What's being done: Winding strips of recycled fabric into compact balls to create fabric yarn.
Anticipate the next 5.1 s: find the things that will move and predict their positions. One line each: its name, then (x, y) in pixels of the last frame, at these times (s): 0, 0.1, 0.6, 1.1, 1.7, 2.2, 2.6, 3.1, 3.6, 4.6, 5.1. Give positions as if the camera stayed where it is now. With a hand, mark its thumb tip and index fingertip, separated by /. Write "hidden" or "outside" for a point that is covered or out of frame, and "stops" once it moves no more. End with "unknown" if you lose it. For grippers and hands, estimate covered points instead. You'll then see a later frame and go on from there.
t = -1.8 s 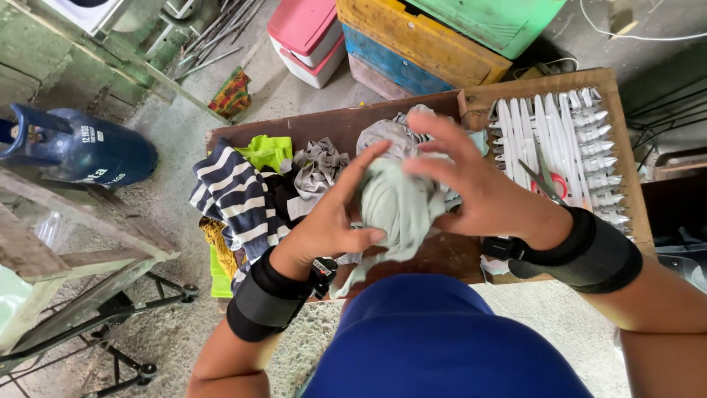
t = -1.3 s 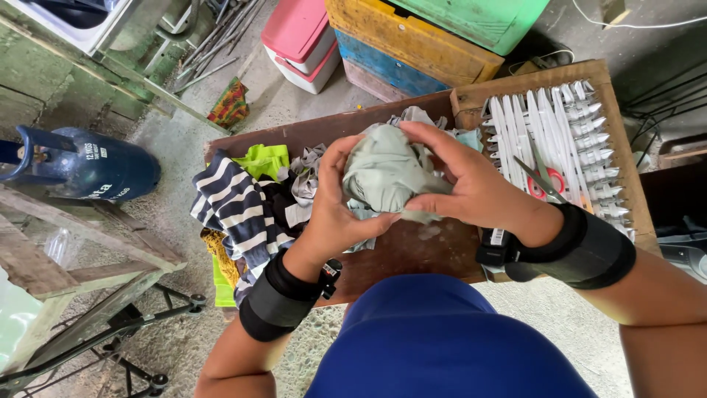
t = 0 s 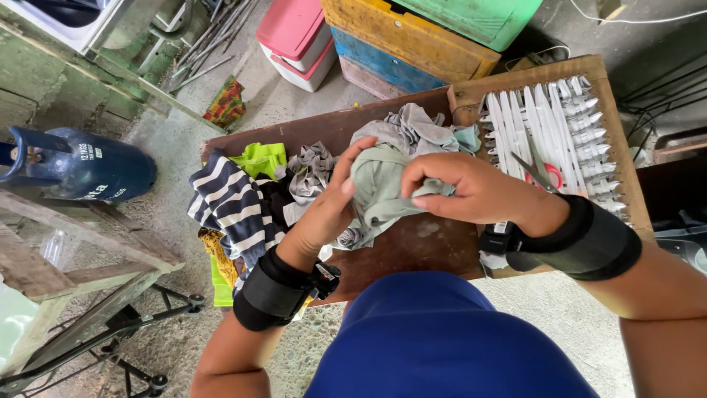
pale green fabric yarn ball, tightly wound: (380, 184) (369, 177) (361, 177) (372, 187) (371, 181) (352, 157) (358, 155) (397, 198) (366, 183) (391, 226) (369, 204)
left hand: (357, 195)/(377, 141) (352, 172)/(359, 137) (333, 180)/(333, 133) (384, 227)/(370, 143) (355, 174)/(361, 135) (336, 158)/(329, 113) (326, 156)/(331, 114) (380, 182)/(394, 159) (352, 170)/(359, 144) (390, 231)/(400, 191) (350, 179)/(377, 166)
right hand: (419, 206)/(410, 196) (435, 213)/(426, 206) (402, 208)/(397, 177) (441, 159)/(425, 158) (433, 148)/(433, 155) (410, 182)/(403, 158) (384, 224)/(370, 187) (402, 190)/(390, 180) (423, 210)/(421, 204) (414, 168)/(404, 155) (421, 144)/(424, 147)

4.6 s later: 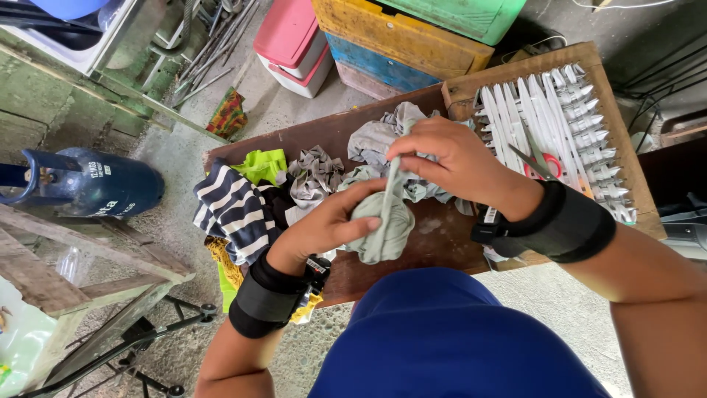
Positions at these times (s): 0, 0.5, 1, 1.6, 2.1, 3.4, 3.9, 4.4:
pale green fabric yarn ball, tightly wound: (382, 224) (360, 204) (329, 182) (341, 169) (334, 157) (371, 195) (353, 173) (353, 172)
left hand: (381, 229)/(391, 189) (338, 180)/(365, 165) (272, 152)/(330, 135) (295, 140)/(334, 120) (301, 140)/(319, 132) (340, 183)/(356, 157) (319, 152)/(341, 133) (310, 150)/(338, 132)
right hand: (402, 165)/(390, 153) (409, 142)/(413, 144) (390, 151)/(387, 154) (409, 161)/(401, 159) (447, 189)/(449, 194) (394, 155)/(390, 162) (390, 195)/(392, 178) (382, 211)/(388, 184)

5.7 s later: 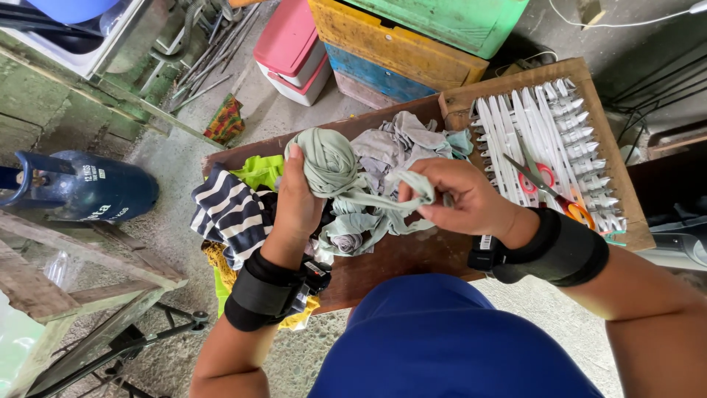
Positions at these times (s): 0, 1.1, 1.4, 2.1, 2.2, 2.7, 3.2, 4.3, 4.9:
pale green fabric yarn ball, tightly wound: (324, 163) (357, 187) (345, 180) (341, 179) (353, 202) (353, 196) (362, 169) (346, 152) (370, 181)
left hand: (292, 147)/(329, 139) (327, 165)/(354, 148) (319, 180)/(335, 143) (318, 159)/(316, 136) (348, 199)/(350, 160) (339, 183)/(363, 146) (357, 165)/(353, 131) (360, 159)/(323, 127) (369, 205)/(367, 150)
right hand: (421, 213)/(410, 205) (404, 185)/(389, 167) (401, 192)/(395, 183) (463, 181)/(437, 183) (498, 144)/(471, 163) (393, 188)/(392, 176) (391, 212)/(393, 202) (371, 223)/(378, 213) (394, 137)/(397, 137)

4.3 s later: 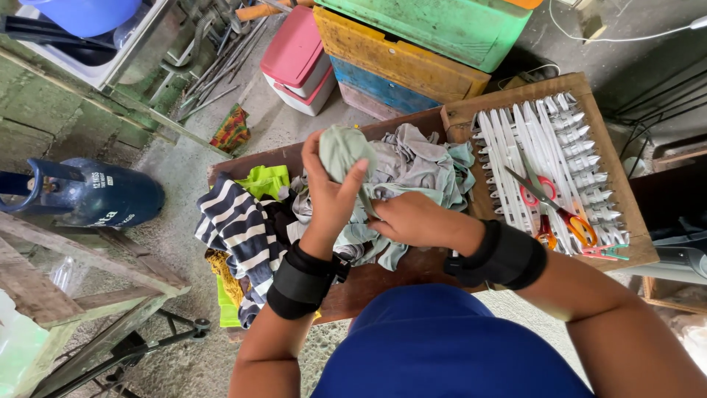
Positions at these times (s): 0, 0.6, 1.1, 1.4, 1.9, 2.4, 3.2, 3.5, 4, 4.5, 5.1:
pale green fabric yarn ball, tightly wound: (346, 156) (370, 184) (363, 169) (386, 208) (347, 153) (396, 202) (405, 197) (381, 179) (362, 160) (372, 187) (359, 169)
left hand: (360, 162)/(324, 132) (368, 206)/(367, 154) (377, 186)/(340, 143) (399, 235)/(388, 178) (350, 160)/(324, 133) (391, 192)/(390, 169) (403, 207)/(397, 158) (397, 224)/(399, 146) (387, 180)/(328, 120) (385, 220)/(387, 146) (385, 190)/(339, 136)
right hand: (371, 226)/(378, 216) (393, 141)/(396, 141) (389, 215)/(386, 203) (415, 158)/(411, 149) (367, 224)/(361, 216) (430, 141)/(412, 133) (419, 201)/(428, 179) (415, 154)/(417, 147) (397, 240)/(401, 224) (405, 156)/(404, 151) (395, 233)/(376, 212)

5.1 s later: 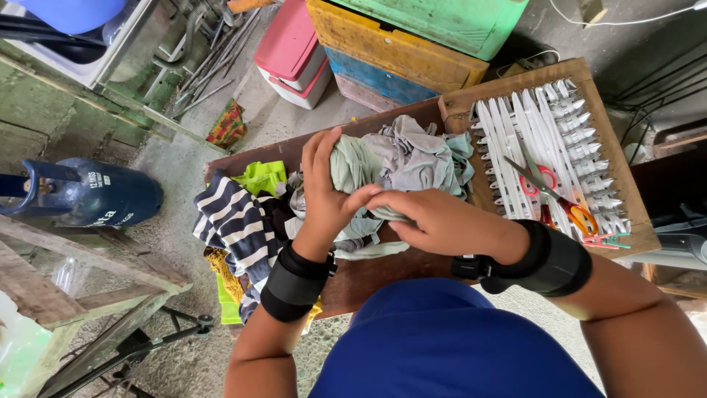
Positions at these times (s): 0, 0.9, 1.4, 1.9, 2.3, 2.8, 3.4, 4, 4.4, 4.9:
pale green fabric yarn ball, tightly wound: (353, 165) (302, 175) (358, 226) (319, 178) (367, 215) (318, 217) (242, 255) (292, 225) (356, 227) (350, 191)
pale green fabric yarn ball, loosely wound: hidden (358, 199) (358, 199) (358, 199) (353, 200) (348, 201) (344, 202) (377, 168) (434, 149) (519, 109)
left hand: (381, 185)/(332, 131) (319, 182)/(254, 143) (377, 261)/(369, 191) (345, 188)/(281, 158) (384, 248)/(360, 169) (311, 236)/(311, 181) (226, 257)/(219, 234) (281, 225)/(275, 196) (373, 216)/(353, 193) (368, 186)/(336, 163)
right hand: (391, 230)/(372, 208) (370, 233)/(377, 226) (364, 173)/(359, 165) (362, 245)/(373, 237) (390, 199)/(381, 191) (336, 197)/(322, 195) (351, 217)/(347, 184) (396, 178)/(358, 124) (453, 157)/(432, 111) (531, 124)/(518, 84)

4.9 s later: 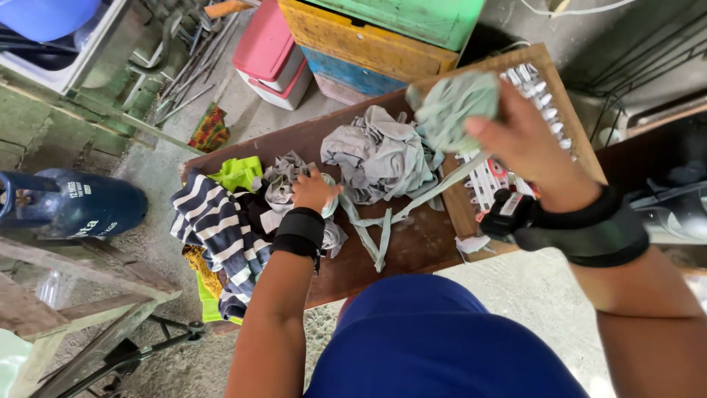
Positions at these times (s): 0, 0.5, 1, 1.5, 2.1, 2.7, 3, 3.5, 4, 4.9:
pale green fabric yarn ball, tightly wound: (326, 196) hidden hidden hidden (310, 207) (310, 207) (310, 207) (310, 207) (310, 207) hidden
pale green fabric yarn ball, loosely wound: (458, 111) (370, 149) (322, 181) (335, 181) (295, 166) (303, 167) (344, 196) (306, 165) (295, 161) (313, 177)
left hand: (342, 190)/(310, 169) (355, 195)/(351, 145) (304, 201)/(305, 148) (329, 206)/(324, 158) (300, 193)/(274, 152) (307, 193)/(278, 154) (330, 224)/(330, 179) (306, 194)/(286, 155) (302, 189)/(269, 150) (313, 200)/(290, 157)
right hand: (470, 123)/(460, 87) (384, 160)/(380, 126) (370, 171)/(364, 167) (371, 197)/(359, 183) (348, 223)/(353, 214) (350, 232)/(358, 223) (365, 176)/(353, 164) (361, 221)/(357, 215) (343, 220)/(347, 211) (354, 208)/(353, 199)

